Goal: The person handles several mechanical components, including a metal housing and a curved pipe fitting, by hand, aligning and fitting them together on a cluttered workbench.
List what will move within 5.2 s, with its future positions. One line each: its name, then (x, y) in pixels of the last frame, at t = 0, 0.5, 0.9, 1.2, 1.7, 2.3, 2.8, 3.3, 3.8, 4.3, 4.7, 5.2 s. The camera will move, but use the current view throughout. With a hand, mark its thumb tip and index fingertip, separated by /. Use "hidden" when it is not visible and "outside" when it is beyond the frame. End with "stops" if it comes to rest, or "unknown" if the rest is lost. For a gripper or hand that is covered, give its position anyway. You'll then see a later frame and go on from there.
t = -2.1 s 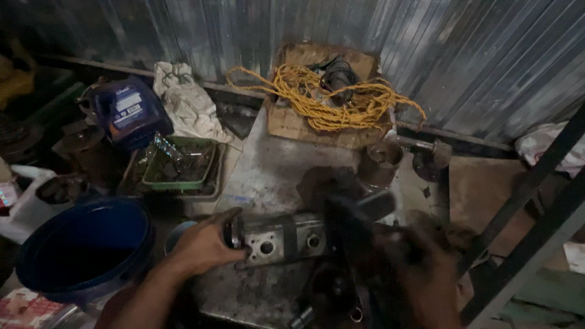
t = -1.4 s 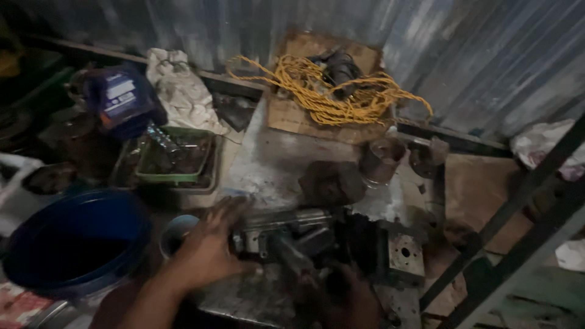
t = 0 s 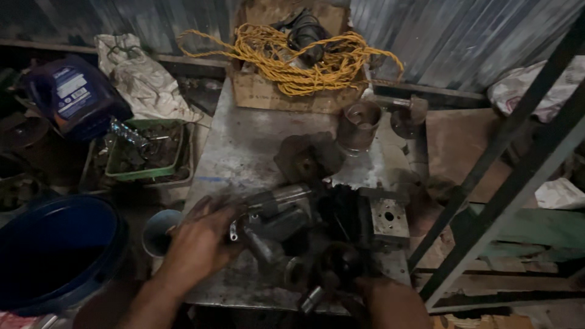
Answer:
left hand: (240, 248)/(239, 210) (240, 250)/(240, 210) (240, 252)/(241, 210) (242, 249)/(243, 209) (240, 246)/(237, 214) (241, 249)/(235, 207) (242, 248)/(238, 210) (241, 250)/(238, 208) (240, 253)/(237, 214) (243, 250)/(236, 212) (251, 259)/(252, 207) (258, 252)/(255, 214)
right hand: (352, 304)/(358, 289) (273, 291)/(307, 256) (282, 294)/(307, 261) (281, 290)/(306, 256) (284, 294)/(302, 251) (281, 289)/(308, 251) (280, 288)/(305, 253) (291, 286)/(301, 256) (285, 293)/(307, 266) (283, 291)/(304, 261) (294, 280)/(300, 266) (295, 250)/(309, 244)

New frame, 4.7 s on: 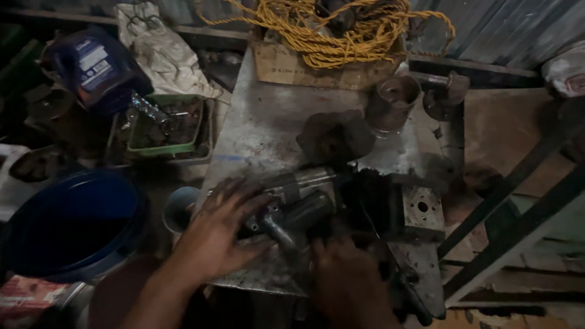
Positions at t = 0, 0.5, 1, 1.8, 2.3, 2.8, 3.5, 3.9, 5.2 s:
left hand: (267, 247)/(268, 193) (274, 241)/(270, 200) (272, 240)/(268, 201) (271, 236)/(267, 197) (270, 237)/(267, 200) (273, 233)/(266, 200) (258, 234)/(257, 194) (260, 237)/(259, 197) (259, 240)/(255, 197)
right hand: (312, 271)/(318, 255) (314, 241)/(329, 235) (325, 230)/(348, 201) (333, 198)/(342, 196) (311, 151)/(318, 157) (306, 150)/(315, 160) (307, 148)/(320, 166) stops

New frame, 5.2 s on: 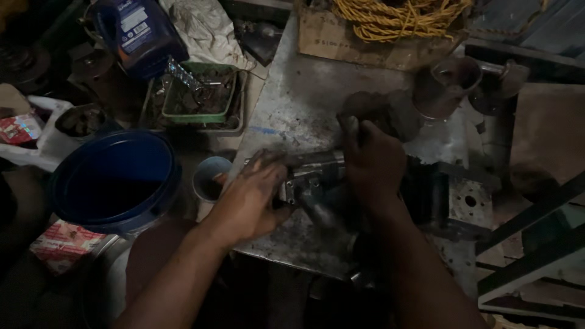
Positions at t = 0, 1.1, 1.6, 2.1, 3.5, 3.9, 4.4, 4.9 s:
left hand: (289, 214)/(289, 169) (290, 212)/(287, 167) (290, 214)/(301, 165) (290, 226)/(318, 180) (291, 217)/(314, 188) (293, 212)/(323, 179) (294, 220)/(320, 195) (292, 235)/(316, 202)
right hand: (350, 122)/(356, 147) (369, 200)/(359, 167) (363, 203)/(359, 170) (361, 200)/(357, 165) (357, 196)/(361, 162) (359, 199)/(363, 164) (368, 205)/(359, 175) (366, 203)/(357, 172)

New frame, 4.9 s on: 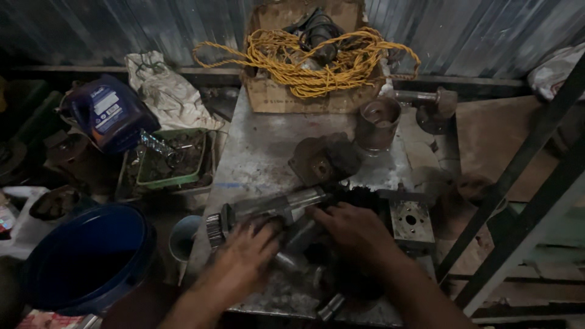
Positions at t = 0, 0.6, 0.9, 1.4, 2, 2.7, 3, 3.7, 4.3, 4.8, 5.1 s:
curved metal pipe fitting: (292, 247) (293, 244) (283, 234) (287, 244) (292, 242) stops
left hand: (262, 275)/(280, 240) (258, 276)/(279, 230) (245, 249)/(231, 217) (302, 269)/(286, 248) (305, 267)/(295, 265) (304, 267)/(293, 255) (304, 267)/(298, 260) (303, 271)/(293, 258) stops

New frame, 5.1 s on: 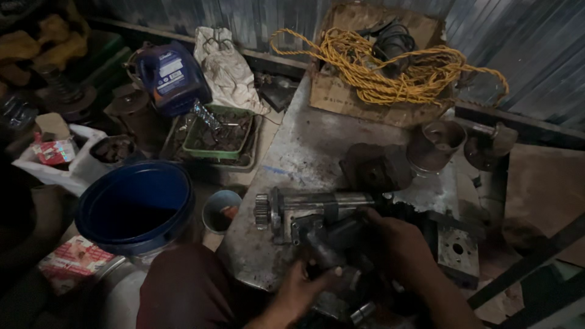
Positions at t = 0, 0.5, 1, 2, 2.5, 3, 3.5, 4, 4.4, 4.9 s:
curved metal pipe fitting: (331, 240) (330, 242) (328, 242) (325, 240) (322, 229) (336, 225) (359, 267) (311, 279) (330, 211) (336, 213)
left hand: (335, 271)/(323, 261) (333, 274)/(323, 260) (327, 271)/(323, 256) (317, 268)/(313, 248) (322, 255)/(302, 224) (336, 248)/(314, 217) (345, 280)/(316, 243) (322, 291)/(293, 242) (330, 230)/(321, 180) (336, 221)/(342, 175)
right hand: (369, 244)/(364, 207) (371, 247)/(363, 205) (372, 244)/(364, 211) (365, 255)/(360, 213) (351, 253)/(370, 201) (354, 255)/(372, 210) (342, 269)/(361, 230) (344, 278)/(366, 236) (352, 266)/(379, 224) (354, 259)/(365, 217)

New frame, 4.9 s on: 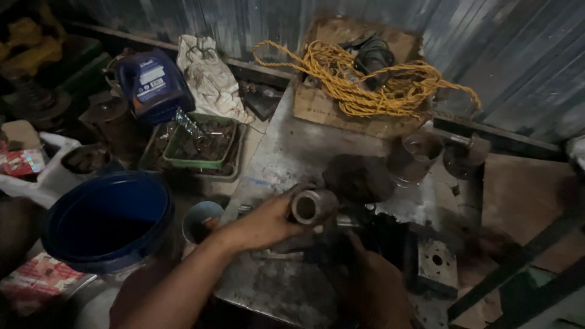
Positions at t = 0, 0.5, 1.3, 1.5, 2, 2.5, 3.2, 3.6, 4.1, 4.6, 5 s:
curved metal pipe fitting: (317, 224) (313, 225) (314, 219) (309, 205) (327, 244) (323, 244) (332, 223) (340, 222) (355, 231) (349, 234) (348, 235)
left hand: (316, 232)/(322, 185) (311, 235)/(315, 188) (309, 227)/(305, 185) (308, 209)/(307, 187) (328, 252)/(341, 214) (329, 250)/(341, 201) (379, 200)/(375, 180) (395, 189)/(389, 164) (271, 232)/(251, 192) (288, 253)/(265, 191) (264, 208)/(243, 188)
right hand: (335, 270)/(347, 228) (345, 271)/(352, 228) (344, 263)/(345, 219) (337, 262)/(346, 218) (358, 225)/(351, 210) (341, 239)/(352, 219) (368, 243)/(363, 235) (370, 244)/(375, 241) (395, 234)/(411, 239) (383, 240)/(390, 242) (382, 237)/(387, 243)

